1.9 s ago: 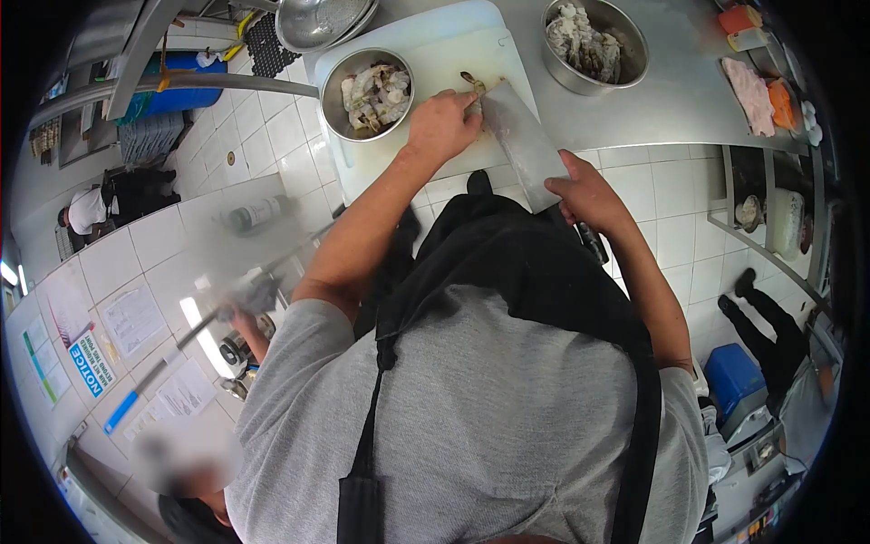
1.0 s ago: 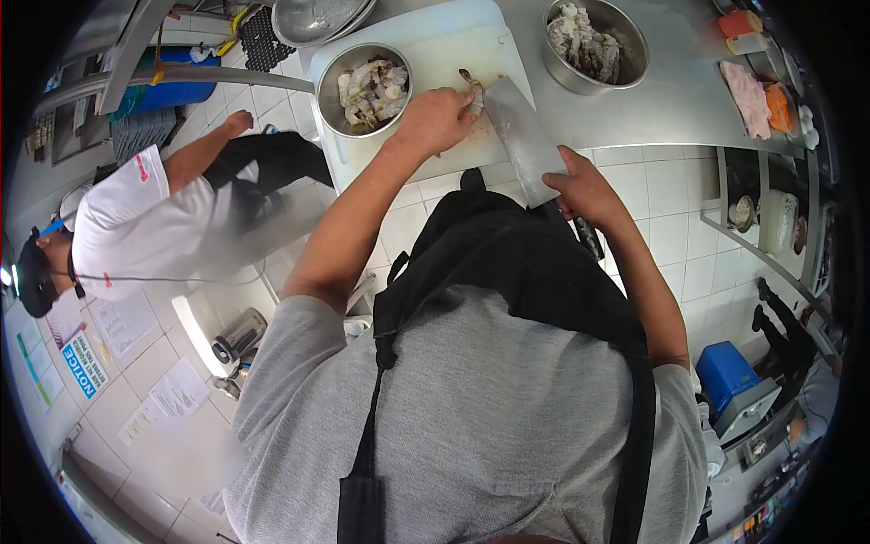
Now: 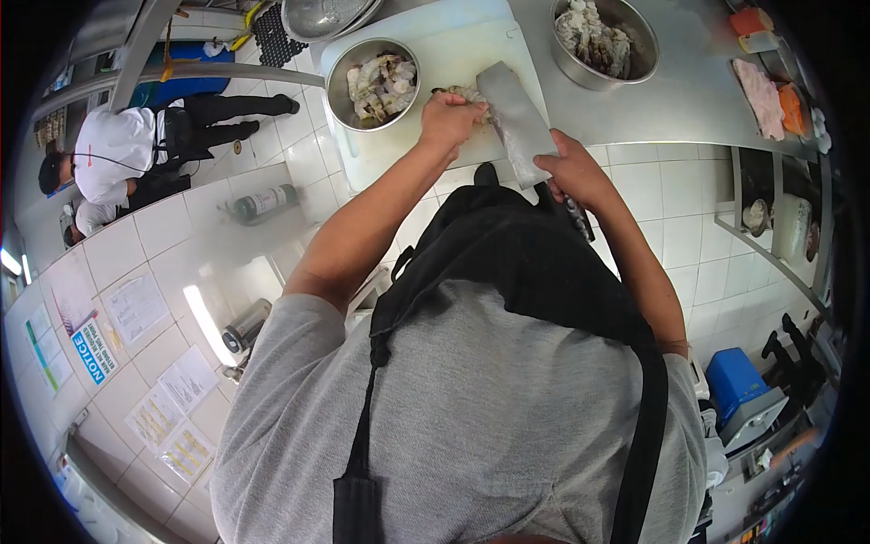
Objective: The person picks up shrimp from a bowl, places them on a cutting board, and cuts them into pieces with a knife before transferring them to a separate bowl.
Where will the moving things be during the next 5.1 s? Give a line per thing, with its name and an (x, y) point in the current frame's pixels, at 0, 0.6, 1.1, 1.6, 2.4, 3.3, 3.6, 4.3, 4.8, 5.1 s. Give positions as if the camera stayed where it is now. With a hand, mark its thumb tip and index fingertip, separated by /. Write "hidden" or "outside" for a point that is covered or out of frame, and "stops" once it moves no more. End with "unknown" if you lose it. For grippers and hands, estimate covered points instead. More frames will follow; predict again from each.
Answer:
steel cleaver: (525, 136) (533, 123) (538, 110) (509, 125) (571, 158) (519, 118) (509, 107) (521, 120) (503, 100) (509, 116)
raw tail-on shrimp: (466, 94) (467, 93) (470, 89) (464, 116) (479, 103) stops
left hand: (485, 104)/(463, 101) (483, 95)/(463, 101) (486, 111)/(460, 94) (471, 139)/(456, 125) (477, 114)/(468, 110) (482, 111)/(480, 103) stops
right hand: (537, 160)/(537, 144) (545, 147)/(555, 136) (559, 135)/(568, 115) (546, 151)/(550, 139) (586, 191)/(592, 183) (558, 164)/(553, 144) (551, 155)/(547, 137) (565, 169)/(560, 148) (545, 139)/(540, 122) (553, 159)/(549, 142)

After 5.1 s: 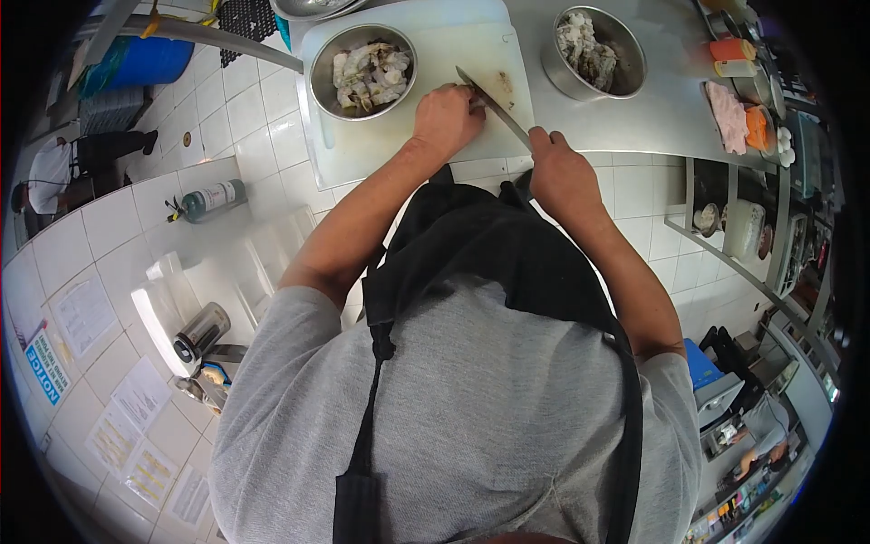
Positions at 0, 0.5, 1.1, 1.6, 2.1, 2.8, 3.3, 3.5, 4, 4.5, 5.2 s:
steel cleaver: (506, 118) (505, 115) (499, 119) (505, 117) (492, 122) (479, 116) (473, 118) (491, 105) (497, 114) (519, 113) (510, 96)
raw tail-on shrimp: (476, 101) (473, 106) (468, 107) (465, 111) (463, 114) (455, 115) (452, 116) (466, 110) (472, 110) (572, 34) hidden
left hand: (475, 110)/(471, 100) (467, 117)/(464, 107) (469, 115)/(461, 106) (460, 121)/(454, 112) (463, 120)/(456, 112) (459, 121)/(449, 115) (456, 125)/(445, 118) (468, 117)/(459, 108) (473, 116)/(467, 106) (562, 52)/(540, 33) (385, 69)/(368, 47)
right hand: (545, 163)/(542, 147) (546, 160)/(542, 142) (539, 159)/(536, 143) (539, 155)/(540, 142) (527, 156)/(527, 143) (508, 145)/(511, 134) (506, 150)/(510, 137) (518, 142)/(523, 130) (524, 150)/(529, 136) (536, 138)/(540, 124) (535, 140)/(539, 124)

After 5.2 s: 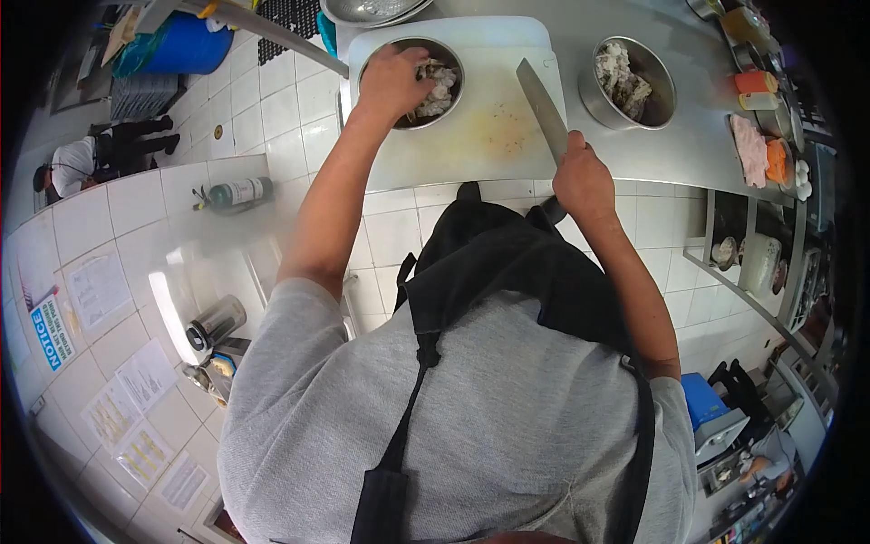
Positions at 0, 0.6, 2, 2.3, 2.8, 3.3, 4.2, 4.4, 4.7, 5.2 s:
steel cleaver: (549, 120) (552, 122) (554, 121) (555, 119) (564, 165) (556, 173) (545, 163) (548, 170) (546, 168) (540, 168)
raw tail-on shrimp: hidden (487, 69) (513, 130) (523, 113) (514, 104) (512, 110) (502, 112) stops
left hand: (432, 82)/(416, 59) (468, 59)/(470, 55) (504, 129)/(502, 115) (512, 129)/(509, 115) (512, 125)/(503, 112) (508, 129)/(503, 108) (505, 132)/(495, 116) stops
right hand: (570, 164)/(575, 150) (571, 162)/(577, 149) (575, 162)/(580, 147) (574, 160)/(580, 147) (576, 192)/(574, 181) (567, 200)/(563, 189) (553, 187)/(555, 172) (559, 196)/(559, 187) (557, 196)/(558, 181) (550, 191)/(552, 178)

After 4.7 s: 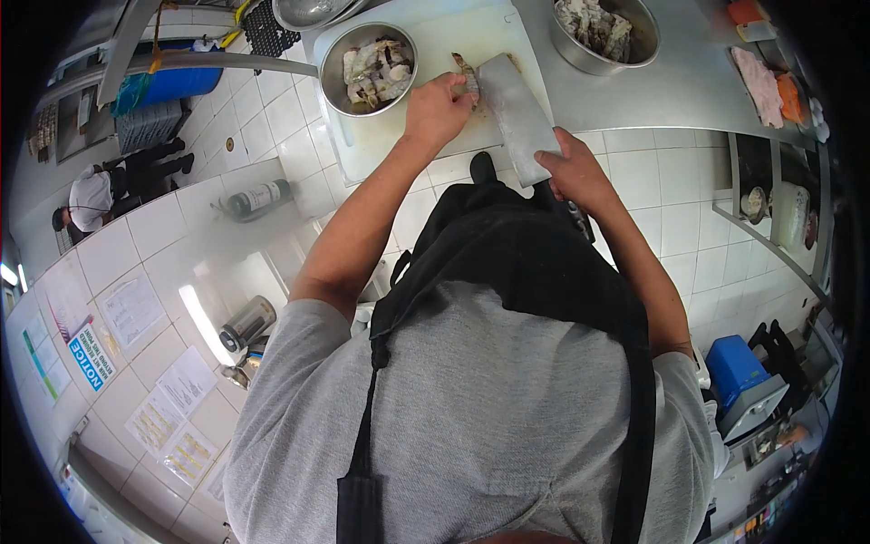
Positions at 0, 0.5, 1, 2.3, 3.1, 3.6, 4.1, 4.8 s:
steel cleaver: (523, 128) (517, 129) (519, 133) (510, 124) (504, 118) (510, 116) (516, 102) (534, 99)
raw tail-on shrimp: (470, 79) (471, 81) (468, 83) (464, 83) (459, 90) (463, 91) (457, 91) (492, 85)
left hand: (476, 98)/(462, 81) (477, 101)/(464, 81) (474, 100)/(458, 84) (473, 102)/(457, 89) (474, 100)/(452, 95) (473, 103)/(453, 99) (467, 104)/(451, 98) (478, 95)/(488, 76)
right hand: (537, 156)/(541, 139) (530, 152)/(535, 137) (536, 158)/(541, 149) (526, 146)/(532, 140) (516, 142)/(524, 139) (522, 141)/(532, 133) (530, 131)/(543, 119) (553, 127)/(562, 114)

